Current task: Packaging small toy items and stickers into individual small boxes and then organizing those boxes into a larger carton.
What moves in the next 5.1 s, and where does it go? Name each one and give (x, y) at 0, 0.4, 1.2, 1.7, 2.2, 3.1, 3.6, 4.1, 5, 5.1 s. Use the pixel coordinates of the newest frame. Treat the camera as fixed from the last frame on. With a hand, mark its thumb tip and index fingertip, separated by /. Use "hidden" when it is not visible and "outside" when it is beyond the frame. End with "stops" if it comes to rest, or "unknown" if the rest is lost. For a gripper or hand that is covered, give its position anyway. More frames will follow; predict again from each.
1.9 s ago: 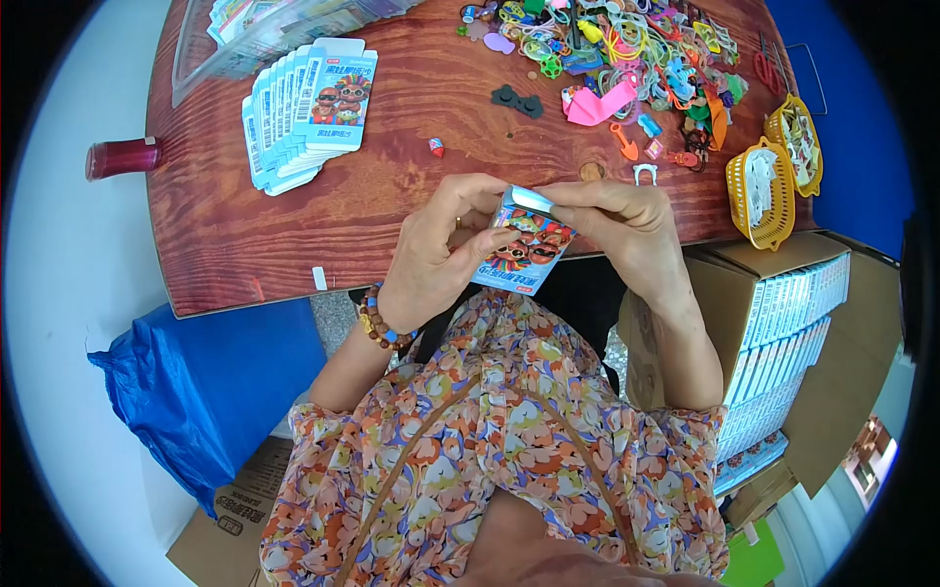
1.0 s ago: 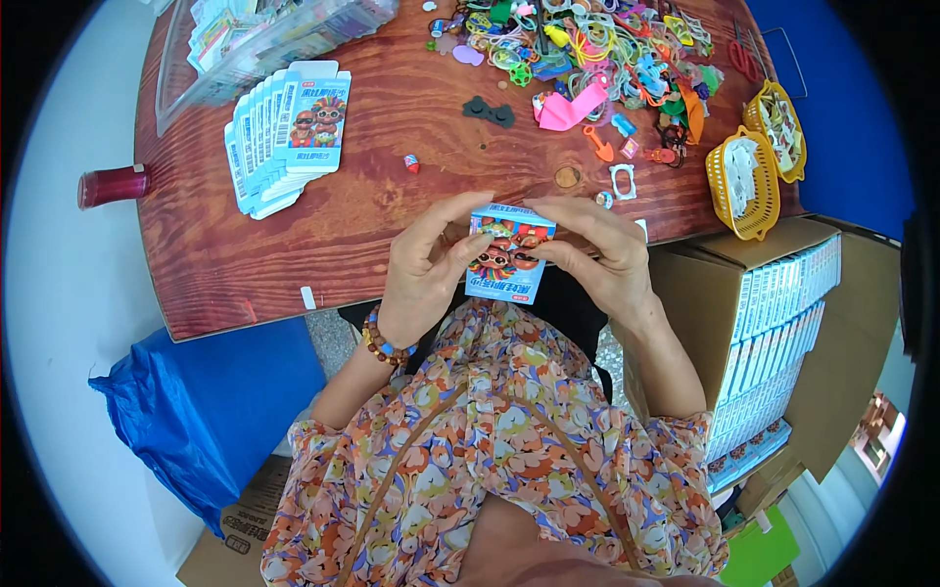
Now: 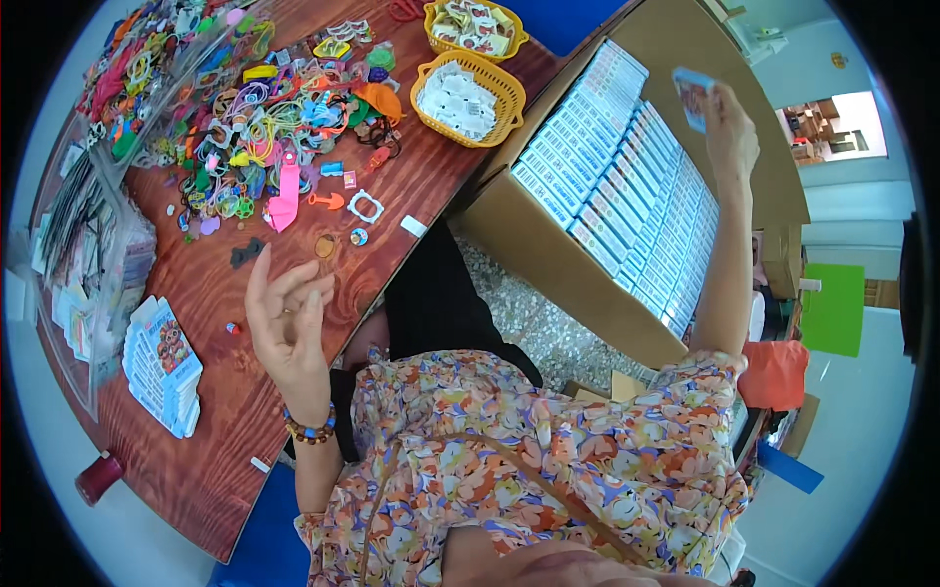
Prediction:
small blue cartoon box: (173, 349) (173, 349) (175, 327) (187, 332) (252, 300) (276, 317) (288, 339) (299, 345) stops
left hand: (311, 297)/(266, 249) (291, 324)/(252, 289) (191, 340)/(158, 353) (181, 357)/(167, 365) (292, 322)/(210, 308) (277, 331)/(244, 309) (295, 346)/(252, 313) (303, 349)/(259, 318) (307, 347)/(268, 304) (305, 350)/(268, 308)
right hand: (704, 94)/(714, 86) (638, 95)/(634, 91) (693, 79)/(683, 76) (363, 97)/(337, 81) (251, 278)/(251, 277) (286, 278)/(265, 261) (291, 299)/(279, 289) (288, 290)/(273, 289) (313, 303)/(281, 289) (315, 309)/(282, 297)

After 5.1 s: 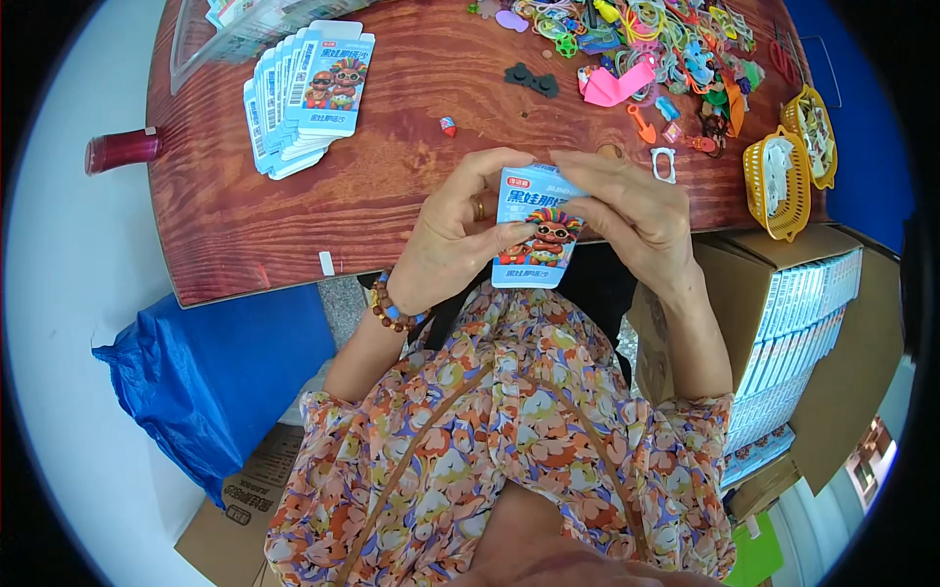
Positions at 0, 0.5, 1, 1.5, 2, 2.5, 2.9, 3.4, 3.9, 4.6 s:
small blue cartoon box: (538, 227) (541, 226) (491, 158) (376, 159) (343, 169) (344, 146) (375, 133) (414, 123) (440, 153) (443, 162)
pale pink sticker packet: hidden hidden hidden outside outside outside (362, 131) hidden hidden hidden
left hand: (532, 230)/(530, 156) (535, 213)/(531, 154) (515, 191)/(438, 98) (419, 180)/(345, 131) (390, 188)/(317, 143) (379, 174)/(303, 135) (408, 164)/(324, 105) (432, 165)/(361, 98) (468, 192)/(405, 121) (471, 203)/(416, 124)
right hand: (575, 205)/(562, 166) (572, 193)/(559, 162) (498, 140)/(476, 135) outside outside outside (375, 89)/(379, 77) (428, 71)/(431, 59) (545, 82)/(553, 69) (640, 89)/(644, 82)

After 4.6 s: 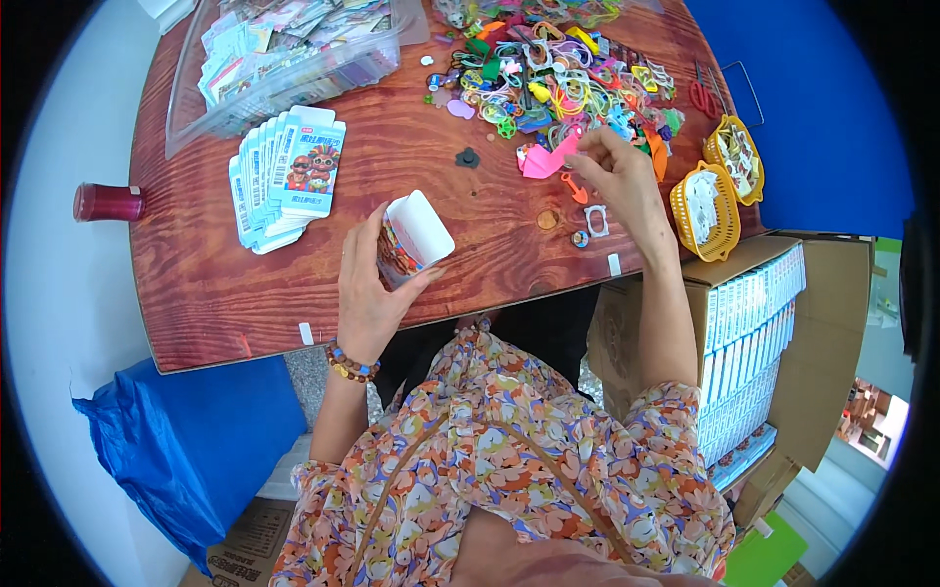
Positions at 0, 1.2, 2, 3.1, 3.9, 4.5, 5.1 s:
small blue cartoon box: (410, 239) (467, 215) (472, 223) (507, 226) (529, 234) (541, 236) (537, 235)
bright pink plastic toy: (548, 157) (486, 202) hidden hidden hidden hidden hidden
left hand: (435, 274)/(386, 206) (477, 250)/(442, 176) (478, 250)/(453, 180) (514, 264)/(493, 189) (527, 272)/(518, 195) (541, 277)/(533, 196) (537, 277)/(530, 197)
right hand: (573, 159)/(576, 152) (508, 203)/(505, 196) (493, 206)/(483, 193) (688, 207)/(692, 208) (686, 218)/(694, 219) (703, 209)/(704, 212) (691, 227)/(695, 223)

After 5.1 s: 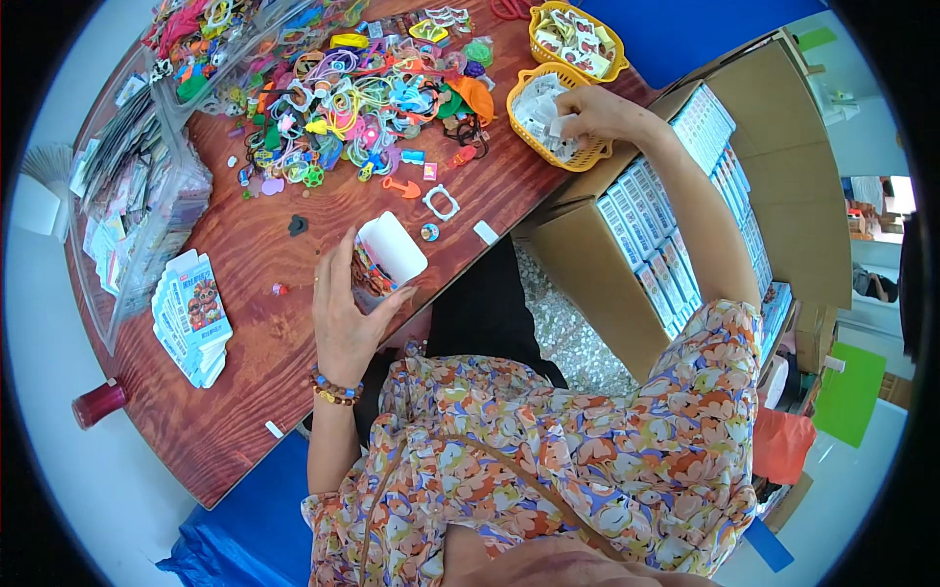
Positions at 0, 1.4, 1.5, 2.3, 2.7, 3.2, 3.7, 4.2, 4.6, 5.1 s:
small blue cartoon box: (383, 257) (371, 237) (369, 237) (381, 230) (361, 237) (320, 242) (333, 245) (355, 293) (361, 308) (373, 316)
small white packet: (562, 125) (369, 228) (367, 228) hidden hidden hidden hidden hidden hidden hidden
small white printed sticker: hidden hidden (594, 54) (552, 34) (344, 205) hidden hidden hidden hidden hidden
left hand: (410, 291)/(354, 229) (403, 261)/(342, 218) (402, 262)/(341, 220) (404, 262)/(343, 218) (402, 251)/(329, 219) (367, 250)/(289, 232) (358, 256)/(291, 241) (349, 307)/(320, 273) (356, 311)/(329, 282) (367, 322)/(320, 292)
right hand: (563, 138)/(568, 132) (591, 60)/(604, 58) (596, 54)/(608, 53) (550, 31)/(552, 35) (358, 204)/(361, 193) (340, 248)/(325, 232) (353, 254)/(339, 228) (367, 264)/(357, 248) (357, 269)/(347, 266) (378, 276)/(356, 275)

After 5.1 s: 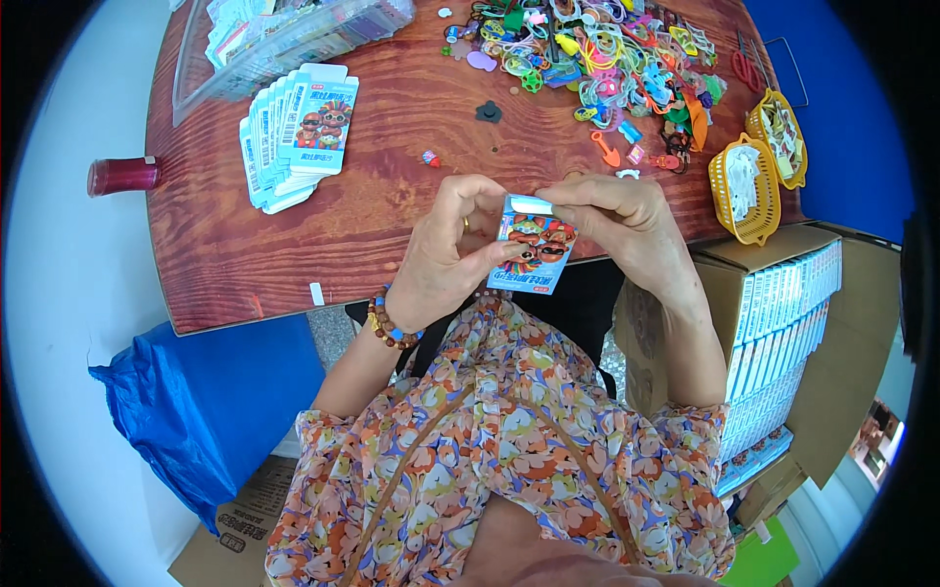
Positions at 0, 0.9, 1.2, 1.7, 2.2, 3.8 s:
small blue cartoon box: (533, 247) (530, 247) (541, 254) (553, 255) (843, 293) hidden
left hand: (519, 248)/(494, 190) (519, 243)/(518, 196) (527, 247)/(539, 209) (534, 248)/(545, 207) (536, 226)/(541, 163) (318, 138)/(278, 140)
right hand: (563, 214)/(542, 199) (567, 238)/(558, 203) (577, 242)/(565, 219) (594, 245)/(584, 212) (835, 313)/(842, 304) unknown

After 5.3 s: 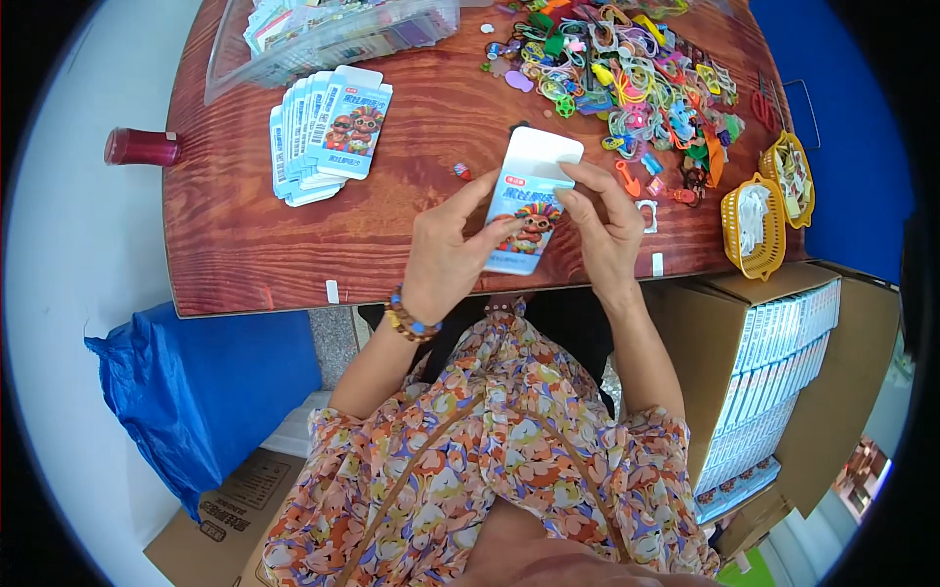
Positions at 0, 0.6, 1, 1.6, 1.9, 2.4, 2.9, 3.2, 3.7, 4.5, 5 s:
small blue cartoon box: (527, 210) (523, 244) (519, 262) (518, 260) (521, 262) (532, 269) (521, 274) (535, 224) (398, 160) (384, 182) (429, 164)
yellow and blue card: hidden hidden hidden hidden hidden hidden hidden hidden hidden outside (471, 127)
left hand: (519, 229)/(500, 175) (504, 252)/(505, 189) (506, 262)/(506, 203) (505, 262)/(491, 195) (511, 266)/(510, 196) (517, 270)/(522, 208) (512, 263)/(523, 216) (497, 231)/(493, 165) (440, 190)/(381, 137) (416, 212)/(362, 170) (442, 200)/(392, 140)
right hand: (564, 194)/(565, 169) (562, 205)/(555, 190) (555, 211)/(541, 202) (555, 225)/(536, 206) (549, 237)/(531, 199) (559, 240)/(548, 219) (553, 238)/(540, 216) (569, 188)/(554, 180) (438, 140)/(436, 142) outside (497, 90)/(490, 92)

